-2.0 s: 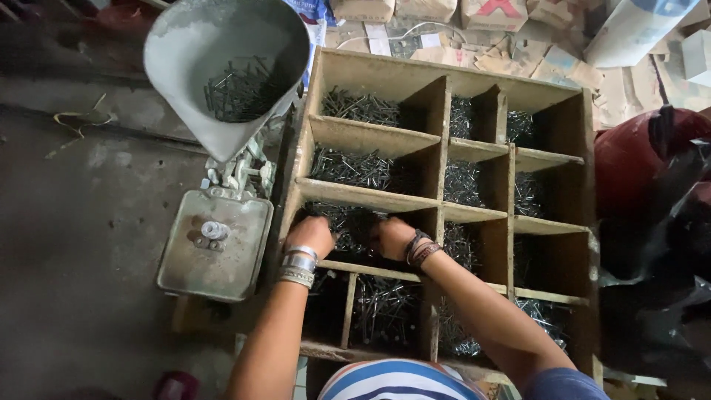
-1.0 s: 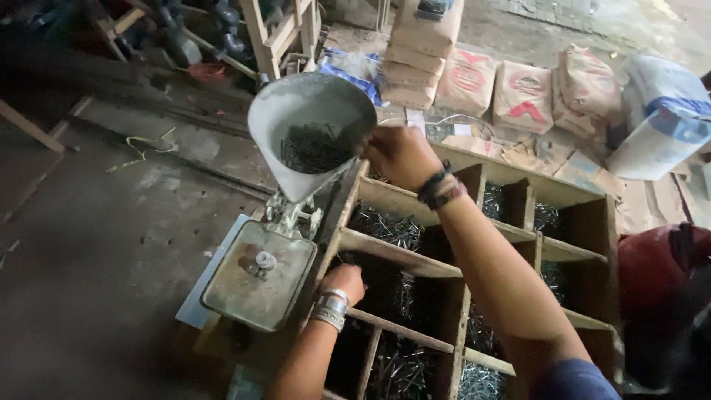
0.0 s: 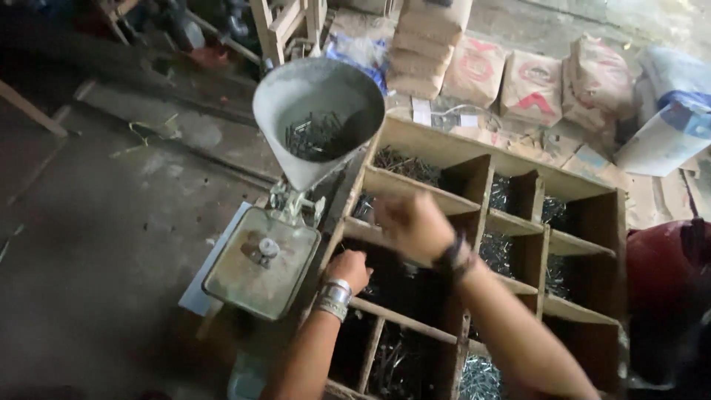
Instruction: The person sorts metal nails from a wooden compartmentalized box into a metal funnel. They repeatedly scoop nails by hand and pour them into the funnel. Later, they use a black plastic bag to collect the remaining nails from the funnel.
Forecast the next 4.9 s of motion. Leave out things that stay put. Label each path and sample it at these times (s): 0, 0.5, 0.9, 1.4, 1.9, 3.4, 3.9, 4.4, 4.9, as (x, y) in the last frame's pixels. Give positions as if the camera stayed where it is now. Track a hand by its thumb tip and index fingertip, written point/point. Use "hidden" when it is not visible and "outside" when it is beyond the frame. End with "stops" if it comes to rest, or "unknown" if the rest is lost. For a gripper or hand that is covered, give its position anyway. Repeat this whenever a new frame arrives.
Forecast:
right hand: (375, 217)/(379, 225) (402, 281)/(404, 284) (396, 280)/(397, 281) (387, 282)/(392, 283) (387, 285)/(387, 284) (392, 284)/(390, 278) (396, 278)/(393, 276) (394, 285)/(393, 286) (402, 286)/(403, 288)

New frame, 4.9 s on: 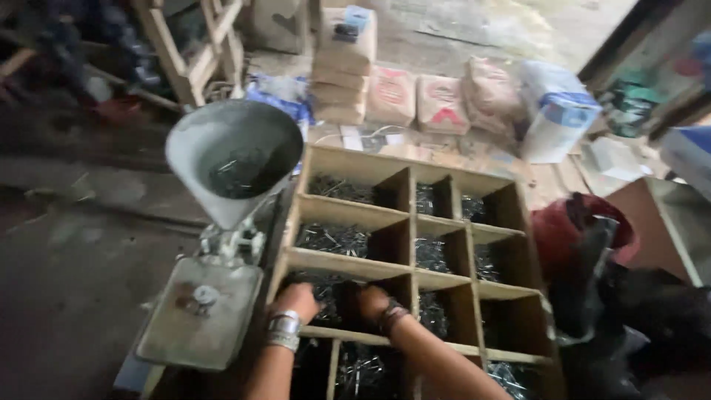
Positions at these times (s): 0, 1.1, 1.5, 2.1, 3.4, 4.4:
handful of metal nails: (358, 293) (301, 183) (247, 149) hidden hidden hidden
left hand: (313, 302)/(311, 301) (323, 297)/(315, 293) (326, 300)/(314, 295) (319, 297)/(313, 297) (324, 297)/(314, 294) (329, 301)/(320, 293)
right hand: (362, 304)/(364, 306) (302, 191)/(295, 188) (254, 145)/(237, 146) (258, 160)/(250, 157) (365, 299)/(368, 304) (392, 302)/(391, 294)

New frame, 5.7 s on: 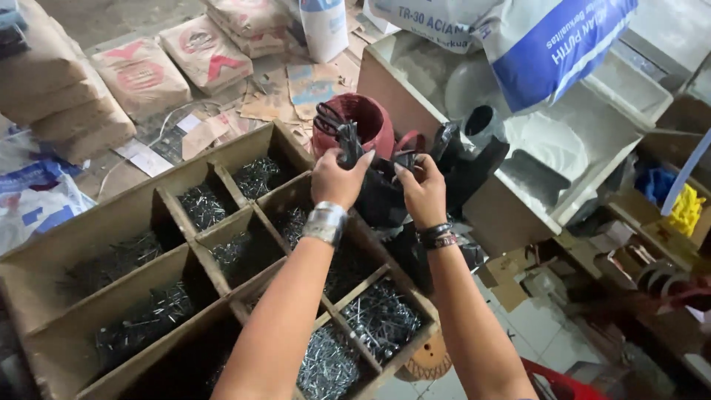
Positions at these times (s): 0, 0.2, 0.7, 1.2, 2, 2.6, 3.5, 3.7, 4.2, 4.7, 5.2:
black plastic bag: (380, 189) (383, 184) (364, 186) outside outside outside outside outside outside outside outside
left hand: (374, 155)/(346, 154) (355, 144)/(350, 141) (328, 151)/(326, 127) outside outside outside outside outside outside outside outside
right hand: (397, 165)/(405, 162) (408, 152)/(413, 141) (404, 131)/(408, 108) (237, 352)/(244, 333) outside outside outside outside outside outside outside

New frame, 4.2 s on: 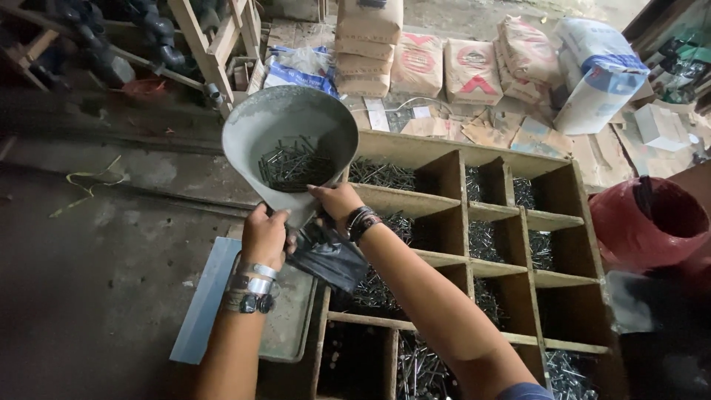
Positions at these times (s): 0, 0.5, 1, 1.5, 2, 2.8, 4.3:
gray metal funnel scoop: (290, 149) (289, 148) (291, 149) (292, 143) (295, 141) (352, 144) (372, 160)
black plastic bag: (329, 256) (326, 258) (333, 260) (339, 261) (348, 269) (364, 280) (375, 275)
pile of metal nails: (294, 164) (294, 166) (298, 166) (295, 159) (299, 155) (354, 160) (366, 173)
left hand: (287, 211)/(287, 214) (283, 204)/(283, 205) (292, 208)/(289, 207) (304, 212)/(296, 207) (311, 219)/(295, 212) (347, 218)/(344, 219) (336, 211)/(339, 232)
right hand: (312, 186)/(320, 193) (313, 185)/(324, 187) (318, 188)/(324, 186) (332, 193)/(338, 178) (337, 198)/(334, 195) (390, 211)/(391, 209) (421, 211)/(420, 199)

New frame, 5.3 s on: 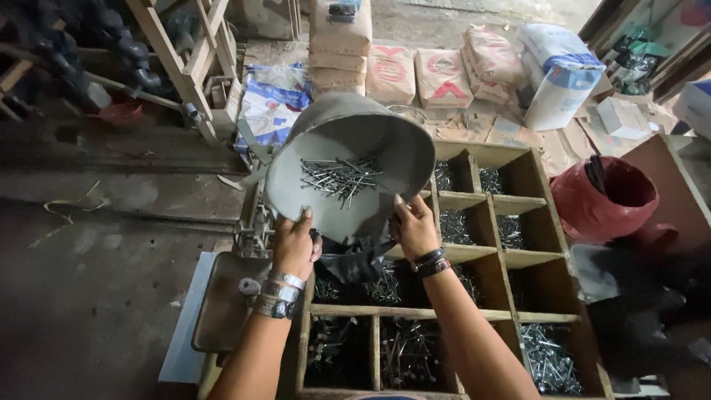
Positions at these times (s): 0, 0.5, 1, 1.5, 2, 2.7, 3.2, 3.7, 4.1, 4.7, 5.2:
gray metal funnel scoop: (350, 167) (352, 171) (354, 173) (354, 176) (351, 176) (312, 156) (271, 145) (264, 146) (266, 155) (260, 152) (260, 152)
black plastic bag: (353, 262) (356, 265) (355, 265) (355, 267) (356, 267) (346, 264) (326, 254) (322, 250) (319, 247) (328, 253) (375, 258)
pile of metal nails: (341, 178) (341, 190) (349, 196) hidden hidden hidden hidden hidden hidden hidden hidden
left hand: (303, 214)/(309, 212) (297, 220)/(316, 225) (309, 215)/(312, 223) (306, 222)/(312, 235) (305, 220)/(317, 241) (303, 231)/(293, 215) (272, 209)/(259, 195) (265, 200)/(251, 192) (263, 200)/(256, 199) (289, 210)/(271, 211) (343, 233)/(327, 225)
right hand: (397, 199)/(395, 193) (400, 202)/(398, 194) (401, 205)/(400, 196) (398, 206)/(395, 200) (397, 203)/(392, 202) (359, 186)/(356, 188) (327, 168)/(327, 174) (311, 164)/(313, 173) (308, 170)/(309, 180) (325, 178)/(328, 177) (395, 191)/(392, 177)

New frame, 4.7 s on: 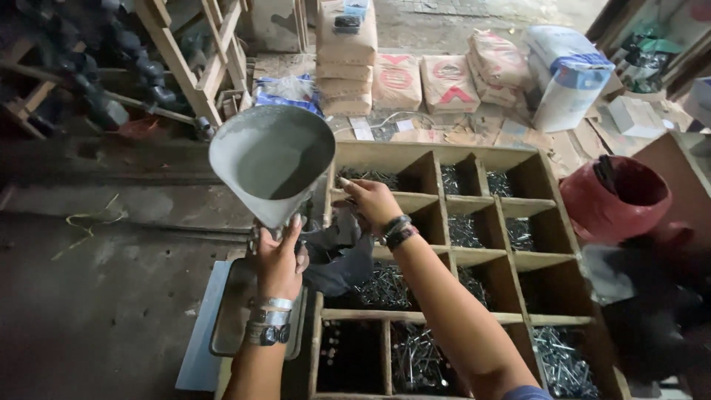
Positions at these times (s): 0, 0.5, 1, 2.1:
black plastic bag: (337, 258) (382, 261) (631, 218) (681, 245)
left hand: (298, 217)/(281, 218) (350, 237)/(335, 230) (614, 181)/(578, 165) (699, 205)/(661, 196)
right hand: (332, 185)/(335, 184) (400, 196)/(396, 182) (702, 151)/(679, 123) (710, 191)/(703, 188)

